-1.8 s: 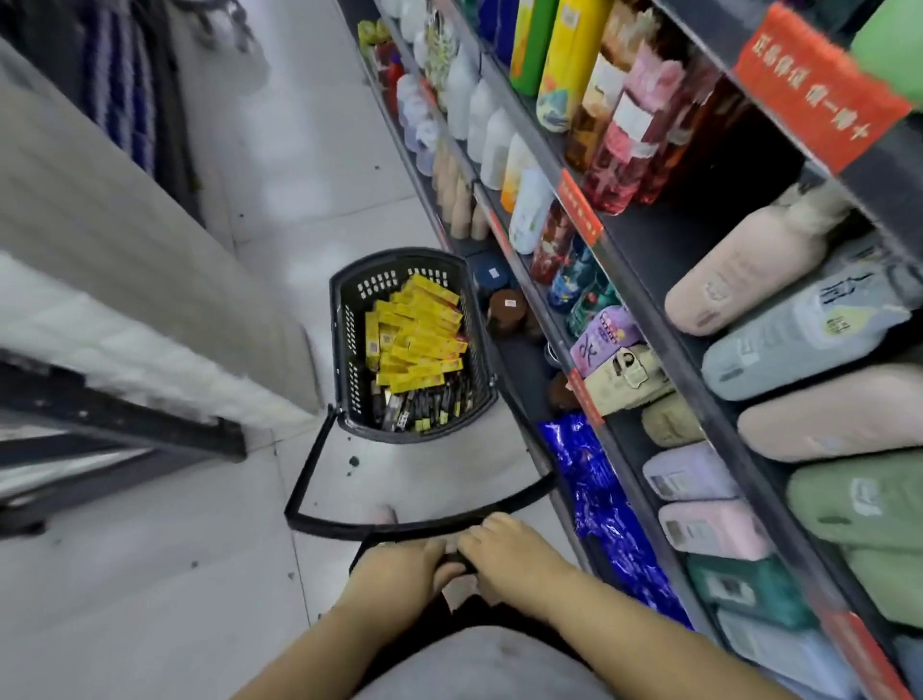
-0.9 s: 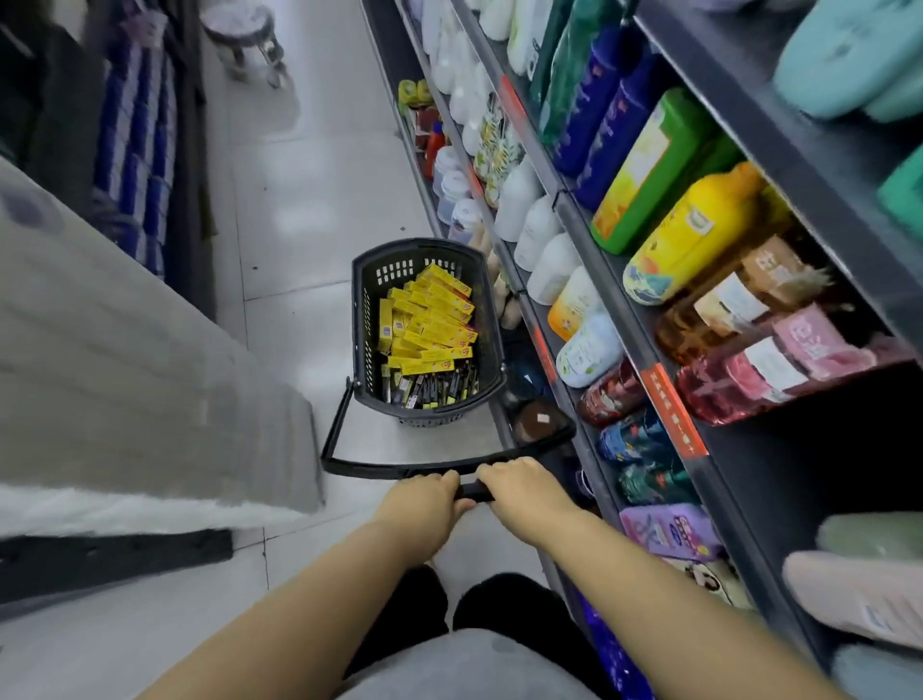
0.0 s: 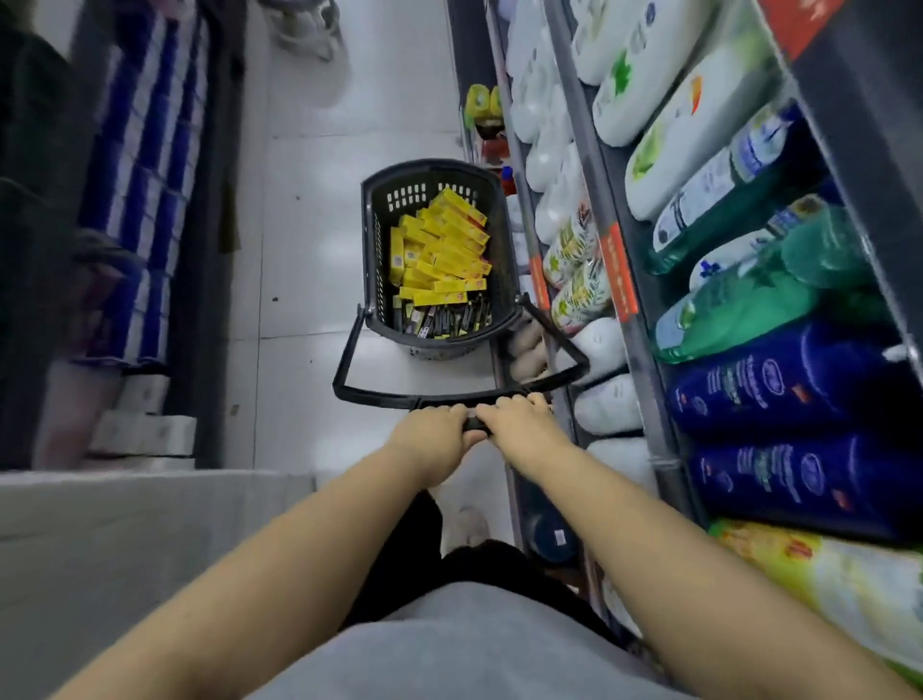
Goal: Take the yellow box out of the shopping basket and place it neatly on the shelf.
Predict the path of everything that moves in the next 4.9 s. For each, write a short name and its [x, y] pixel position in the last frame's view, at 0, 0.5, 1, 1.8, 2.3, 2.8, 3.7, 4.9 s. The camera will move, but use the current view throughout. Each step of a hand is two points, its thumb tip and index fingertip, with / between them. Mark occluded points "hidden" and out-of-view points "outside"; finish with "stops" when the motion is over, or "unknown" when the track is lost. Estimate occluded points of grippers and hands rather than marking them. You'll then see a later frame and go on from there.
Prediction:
black wheeled shopping basket: [438, 260] [417, 134] [410, 38] outside outside outside outside outside
left hand: [482, 428]/[457, 426] [424, 192]/[408, 202] [399, 14]/[382, 25] outside outside outside outside outside
right hand: [495, 424]/[483, 415] [437, 203]/[436, 203] [394, 30]/[416, 35] outside outside outside outside outside

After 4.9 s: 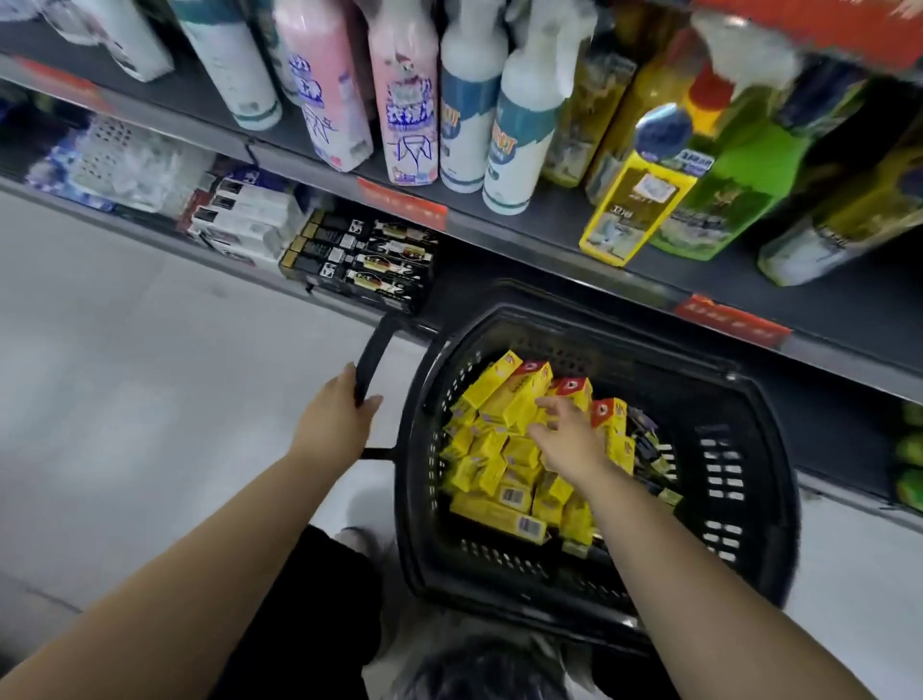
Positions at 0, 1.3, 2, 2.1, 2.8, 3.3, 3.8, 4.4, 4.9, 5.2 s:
black wheeled shopping basket: [591, 469] [616, 453] stops
yellow box with red end: hidden [516, 425] [506, 403] [507, 400] [443, 360] [356, 310] [373, 302] [380, 303] [413, 289] [484, 296]
yellow box with red end: hidden hidden [547, 414] [562, 414] [472, 369] [442, 301] [458, 312] [449, 320] stops
left hand: [374, 392]/[360, 374] [519, 414]/[529, 408] [515, 373]/[529, 391] [522, 365]/[540, 392] [452, 342]/[468, 340] [360, 290]/[354, 296] [378, 289]/[370, 288] [388, 290]/[379, 288] [407, 285]/[406, 289] [401, 296]/[398, 288]
right hand: [525, 420]/[535, 398] [559, 442]/[549, 443] [528, 429]/[564, 397] [542, 439]/[581, 394] [453, 401]/[467, 360] [443, 290]/[448, 298] [476, 316]/[468, 286] [468, 336]/[461, 310] [417, 306]/[417, 276] [483, 304]/[485, 278]

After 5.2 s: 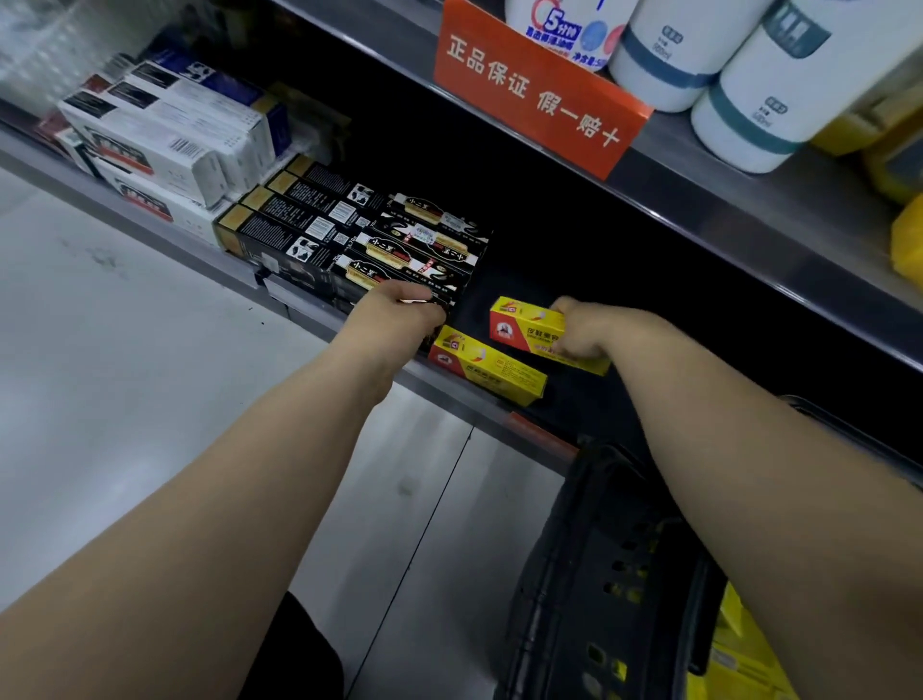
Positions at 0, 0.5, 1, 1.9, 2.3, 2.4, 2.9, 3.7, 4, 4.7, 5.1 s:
yellow box with red end: [548, 335] [499, 349] stops
yellow box with red end: hidden hidden [749, 600] [803, 609] [820, 660] [803, 642] [755, 539] [381, 311] [414, 314] [548, 279] [516, 314]
yellow box with red end: hidden hidden [790, 638] [790, 638] [791, 632] [805, 631] outside [538, 321] [507, 332] stops
left hand: [440, 308]/[433, 293] [455, 315]/[460, 304] [705, 505]/[722, 496] outside/[804, 513] outside/[876, 601] outside/[845, 581] [918, 597]/[808, 493] [420, 281]/[396, 275] [445, 290]/[428, 284] [492, 307]/[468, 291] [479, 304]/[474, 292]
right hand: [550, 347]/[551, 308] [507, 377]/[506, 319] [756, 489]/[758, 473] outside/[889, 645] [786, 662]/[822, 638] [844, 691]/[876, 645] outside [538, 326]/[542, 317] [516, 345]/[505, 322] [541, 290]/[560, 259] [525, 326]/[517, 290]

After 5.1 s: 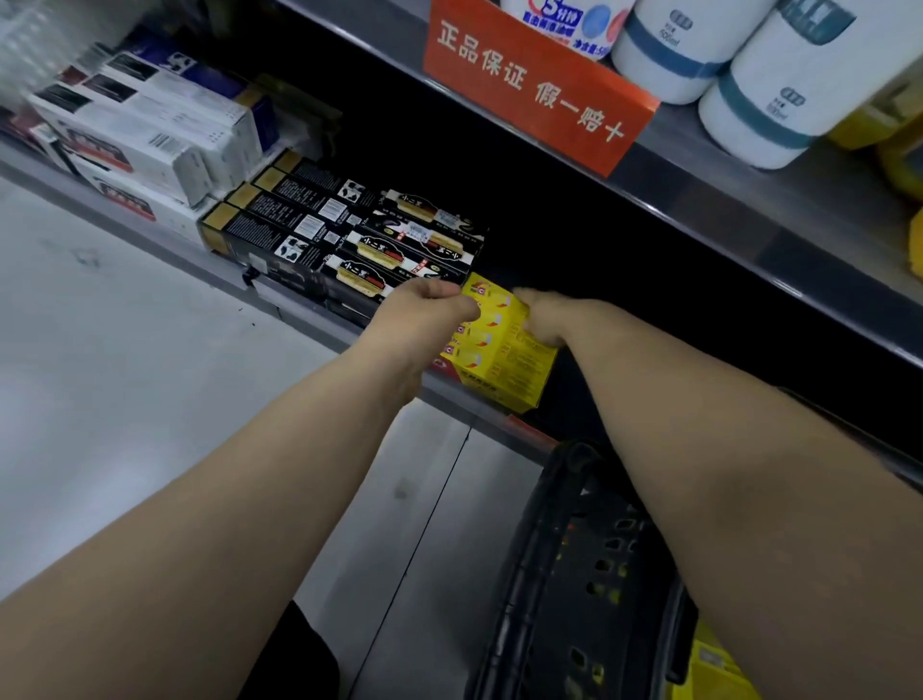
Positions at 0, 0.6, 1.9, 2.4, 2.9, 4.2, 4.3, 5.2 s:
yellow box with red end: hidden hidden [787, 623] [777, 629] [783, 553] [436, 307] [445, 309] [530, 273]
yellow box with red end: hidden hidden outside [875, 691] outside [521, 300] [522, 300] [522, 292]
left hand: [475, 307]/[470, 295] [710, 468]/[730, 457] outside/[856, 656] outside/[843, 639] outside/[878, 540] [459, 299]/[448, 294] [469, 298]/[460, 295] [496, 325]/[491, 306]
right hand: [523, 326]/[514, 289] [765, 432]/[769, 411] outside outside/[882, 690] outside [526, 319]/[528, 290] [539, 315]/[536, 289] [548, 286]/[552, 258]

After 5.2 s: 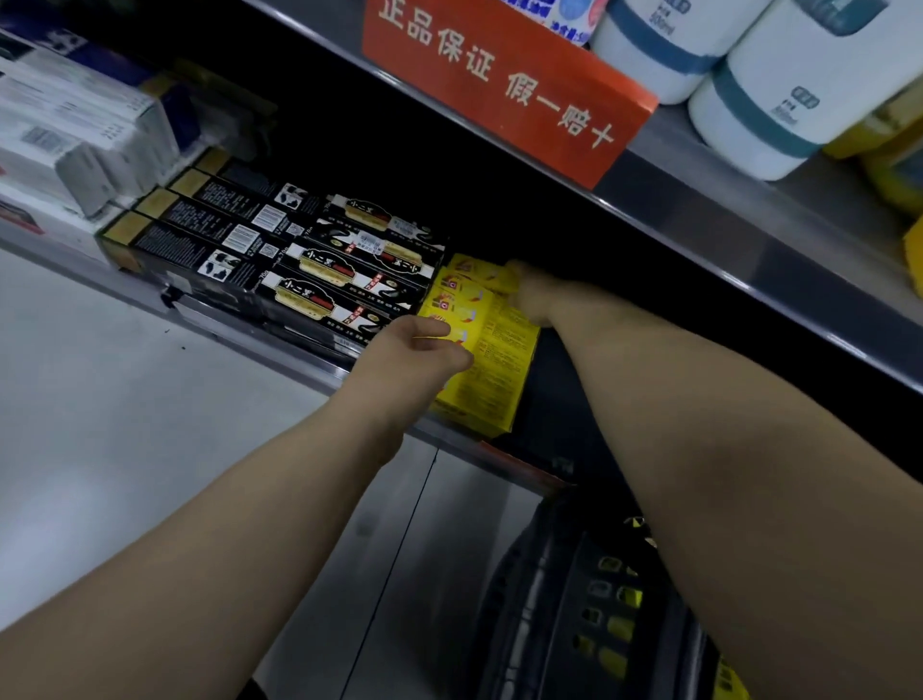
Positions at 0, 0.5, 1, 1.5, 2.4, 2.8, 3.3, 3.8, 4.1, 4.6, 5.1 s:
yellow box with red end: hidden hidden hidden [741, 648] [737, 612] [769, 572] [556, 412] [319, 356] [331, 337] [390, 322] [462, 380]
yellow box with red end: hidden hidden hidden outside [714, 638] outside [771, 501] [468, 366] [465, 373] [472, 387] [472, 342]
left hand: [464, 351]/[457, 328] [501, 353]/[510, 336] outside outside outside/[829, 609] outside/[863, 569] [664, 415]/[649, 422] [345, 341]/[333, 342] [349, 313]/[338, 318] [397, 298]/[390, 310] [424, 396]/[440, 394]
right hand: [514, 296]/[517, 265] [516, 318]/[513, 316] [791, 636]/[783, 613] outside/[807, 661] [670, 681]/[718, 629] outside [751, 493]/[717, 483] [494, 383]/[484, 327] [505, 410]/[474, 347] [421, 321]/[419, 311] [485, 371]/[494, 321]

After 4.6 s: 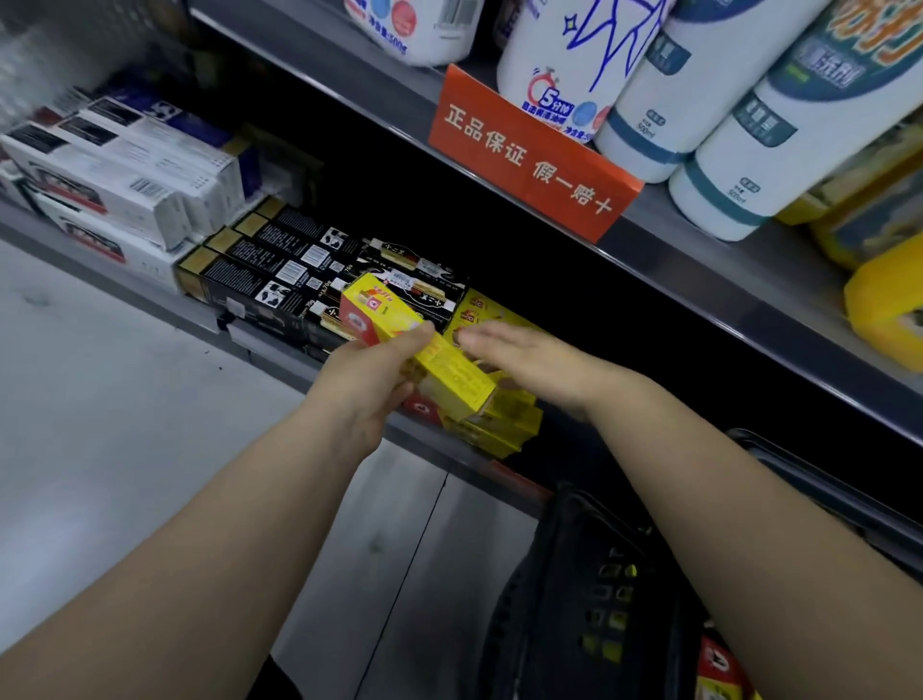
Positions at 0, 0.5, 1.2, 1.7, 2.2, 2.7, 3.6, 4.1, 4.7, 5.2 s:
yellow box with red end: [418, 346] [478, 401] stops
yellow box with red end: [490, 403] [487, 369] [494, 375] stops
yellow box with red end: hidden hidden hidden [611, 610] [631, 628] [855, 687] [760, 511] [477, 374] [426, 396] [439, 389]
yellow box with red end: hidden hidden hidden hidden hidden hidden [896, 567] [560, 358] [498, 354] [497, 354]
left hand: [431, 324]/[423, 335] [446, 412]/[461, 410] [651, 431]/[659, 408] [795, 630]/[849, 643] [786, 607]/[828, 618] outside/[854, 610] [885, 492]/[816, 474] [495, 318]/[513, 335] [441, 364]/[443, 366] [452, 358]/[437, 357]
right hand: [450, 344]/[446, 337] [499, 394]/[506, 351] [728, 479]/[746, 456] [642, 602]/[653, 594] [608, 623]/[653, 596] outside/[887, 634] [854, 648]/[912, 553] [590, 377]/[572, 373] [512, 369]/[509, 343] [523, 422]/[539, 376]

